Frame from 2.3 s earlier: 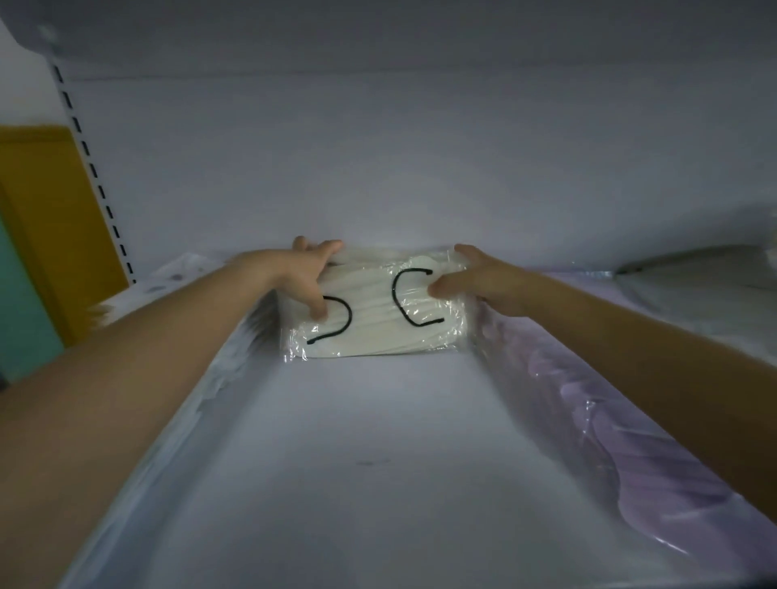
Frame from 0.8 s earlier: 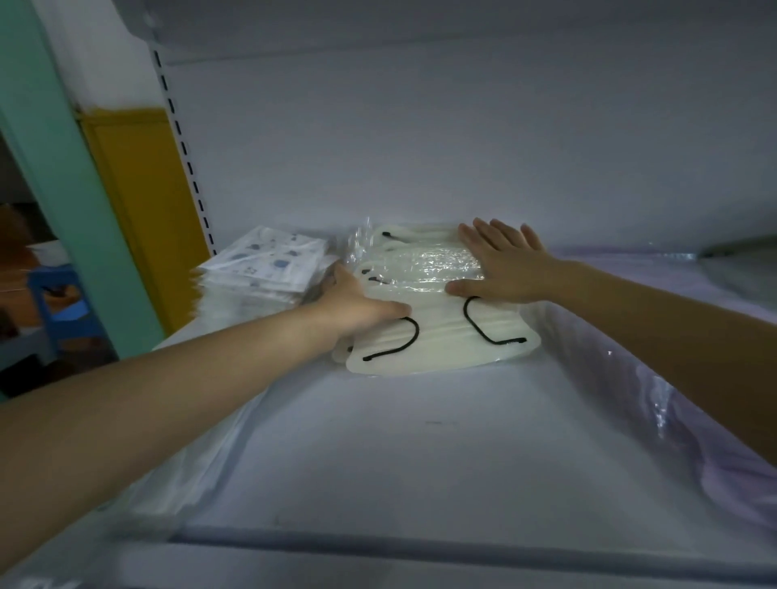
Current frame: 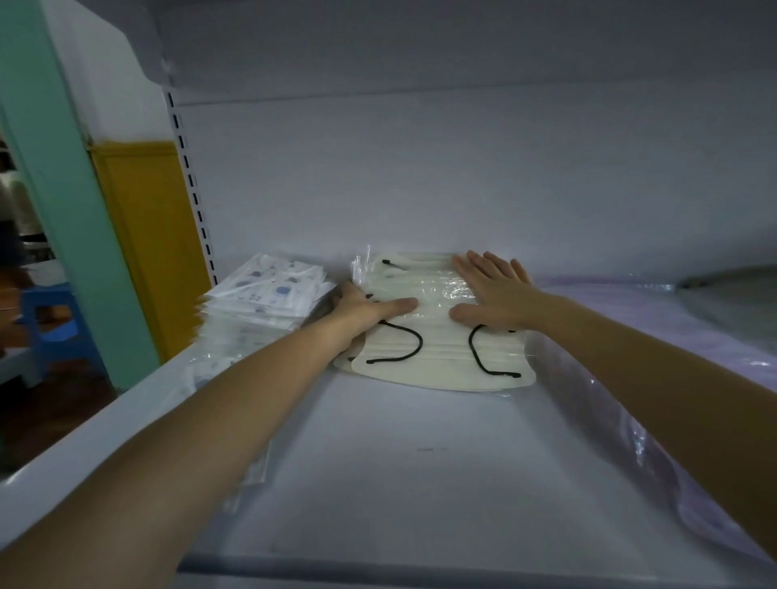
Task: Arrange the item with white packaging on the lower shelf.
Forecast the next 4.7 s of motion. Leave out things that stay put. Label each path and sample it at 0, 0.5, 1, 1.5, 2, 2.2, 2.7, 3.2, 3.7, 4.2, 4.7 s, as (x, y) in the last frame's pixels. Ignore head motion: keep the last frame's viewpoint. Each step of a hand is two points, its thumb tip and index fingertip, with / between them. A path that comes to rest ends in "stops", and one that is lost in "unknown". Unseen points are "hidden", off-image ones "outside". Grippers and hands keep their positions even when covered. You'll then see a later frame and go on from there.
stack of wrapped white masks with black ear loops: (435, 325) (440, 326) (437, 338) (434, 347) (433, 350) (432, 350) (428, 357) (426, 361) (424, 368) (425, 373) (431, 364)
left hand: (420, 297)/(375, 288) (427, 298)/(406, 293) (397, 251)/(378, 283) (375, 287)/(364, 274) (374, 250)/(355, 273) (373, 266)/(360, 273) (372, 264)/(361, 271) (377, 272)/(356, 278) (378, 271)/(347, 270) (389, 286)/(357, 268) (396, 329)/(386, 333)
right hand: (449, 309)/(454, 251) (454, 299)/(458, 253) (446, 299)/(454, 256) (443, 309)/(448, 272) (455, 296)/(464, 259) (455, 304)/(460, 275) (455, 300)/(462, 268) (446, 298)/(450, 268) (450, 307)/(457, 277) (448, 295)/(459, 292) (451, 449)/(416, 362)

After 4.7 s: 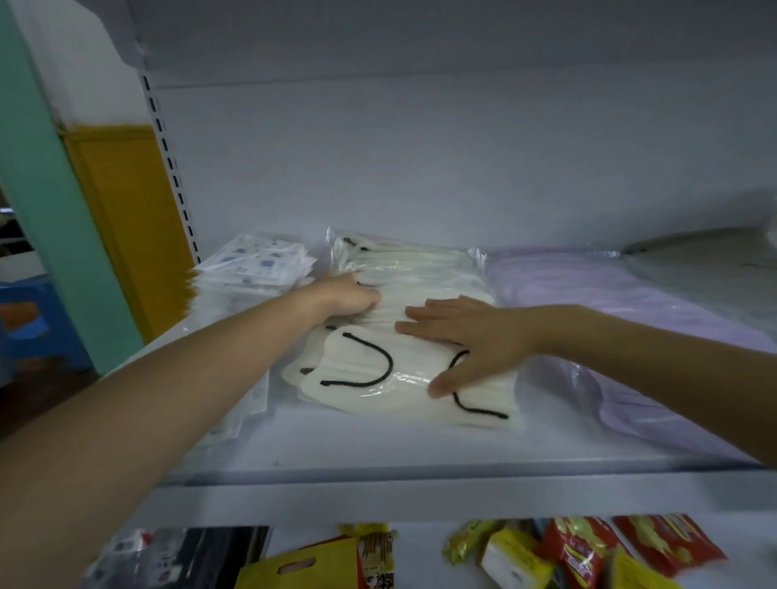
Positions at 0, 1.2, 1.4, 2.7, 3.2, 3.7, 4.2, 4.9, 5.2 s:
stack of wrapped white masks with black ear loops: (407, 325) (419, 352) (420, 354) (409, 346) (409, 339) (405, 342) (416, 346) (419, 353) (421, 360)
left hand: (375, 298)/(366, 303) (387, 304)/(388, 288) (394, 302)/(397, 283) (379, 382)/(373, 341) (382, 342)/(354, 321) (331, 297)/(340, 308) (345, 286)/(352, 304) (355, 267)/(353, 276) (365, 276)/(334, 268)
right hand: (424, 391)/(393, 322) (415, 317)/(441, 309) (417, 324)/(435, 291) (439, 427)/(428, 347) (443, 403)/(430, 337) (441, 408)/(424, 336) (464, 320)/(453, 285) (442, 272)/(436, 247) (439, 280)/(434, 258)

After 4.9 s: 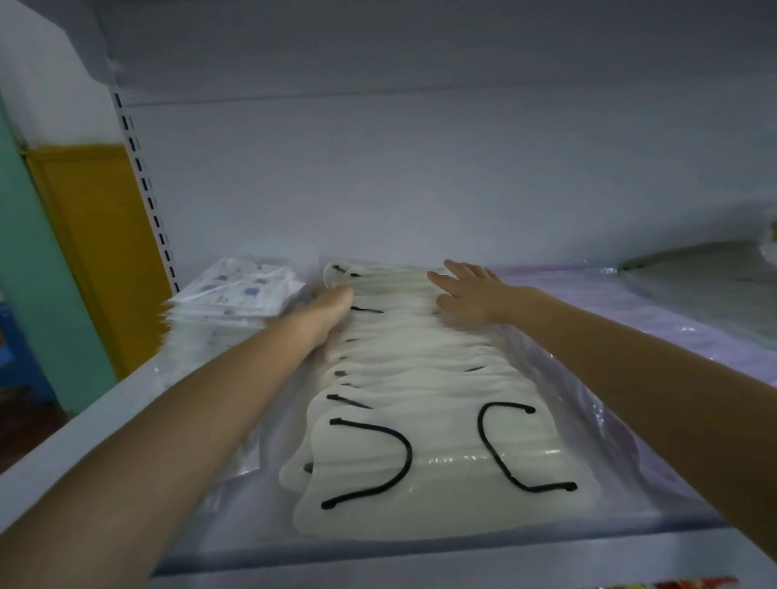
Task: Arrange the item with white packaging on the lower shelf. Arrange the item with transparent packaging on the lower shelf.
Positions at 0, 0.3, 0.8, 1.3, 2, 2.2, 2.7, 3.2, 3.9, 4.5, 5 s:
stack of wrapped white masks with black ear loops: (415, 379) (417, 385) (417, 387) (414, 388) (414, 387) (417, 382) (425, 367) stops
stack of patterned masks in clear wrappers: (231, 313) (231, 313) (231, 313) (231, 313) (231, 313) (231, 313) (231, 313) (231, 313) (203, 370) (160, 325) (260, 317)
left hand: (346, 291)/(343, 299) (356, 299)/(322, 291) (335, 292)/(323, 293) (334, 292)/(318, 291) (353, 298)/(331, 300) (348, 281)/(327, 284) (373, 322)/(372, 312) (187, 434)/(174, 401) (120, 436)/(117, 421) (69, 289)/(91, 274) (194, 261)/(192, 295)
right hand: (437, 294)/(429, 268) (434, 302)/(428, 279) (434, 299)/(426, 276) (431, 299)/(425, 288) (409, 319)/(404, 299) (414, 307)/(411, 284) (418, 428)/(402, 361) (260, 438)/(263, 376) (135, 483)/(186, 418) (94, 323)/(190, 267) (249, 277)/(260, 281)

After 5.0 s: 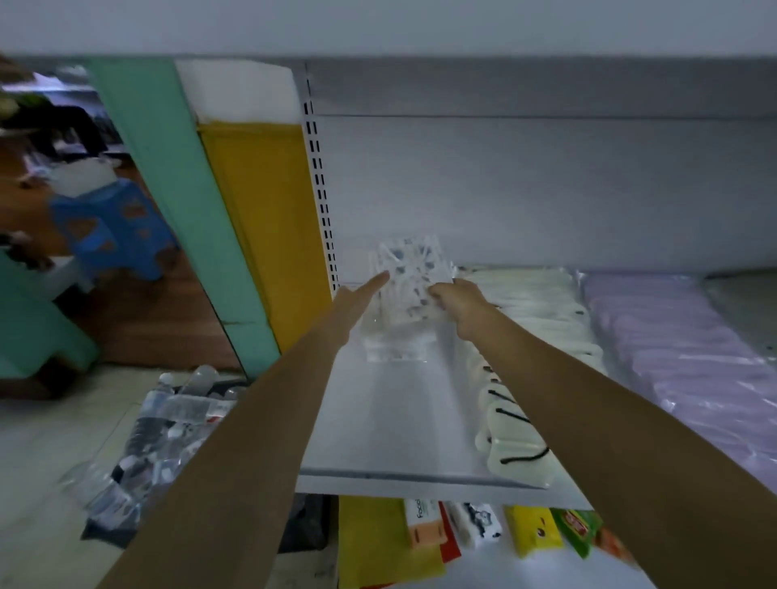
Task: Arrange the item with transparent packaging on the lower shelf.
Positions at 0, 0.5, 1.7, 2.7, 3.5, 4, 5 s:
stack of patterned masks in clear wrappers: (407, 298) (397, 313) (354, 370) (371, 371) (384, 364) (396, 294) (396, 312)
left hand: (388, 277)/(368, 287) (389, 303)/(397, 316) (320, 375)/(364, 310) (340, 368)/(335, 327) (356, 384)/(325, 316) (372, 305)/(349, 266) (411, 357)/(387, 315)
right hand: (426, 291)/(427, 288) (399, 309)/(397, 321) (374, 385)/(367, 319) (406, 384)/(421, 348) (419, 385)/(429, 325) (422, 296)/(437, 272) (382, 281)/(397, 245)

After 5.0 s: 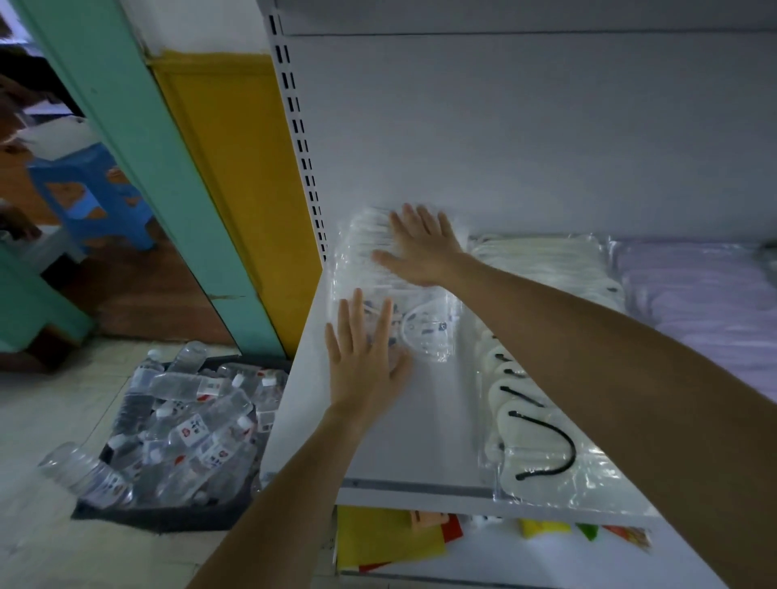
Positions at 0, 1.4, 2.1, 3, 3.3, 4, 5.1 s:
stack of patterned masks in clear wrappers: (395, 289) (396, 323) (399, 333) (400, 336) (400, 333) (392, 335) (405, 326)
left hand: (409, 345)/(382, 294) (425, 408)/(409, 365) (392, 389)/(355, 343) (396, 398)/(352, 342) (400, 394)/(351, 344) (392, 404)/(350, 351) (473, 442)/(451, 391)
right hand: (376, 254)/(395, 210) (376, 303)/(384, 259) (395, 303)/(402, 268) (380, 262)/(380, 232) (374, 277)/(381, 242) (421, 365)/(435, 302) (548, 459)/(561, 398)

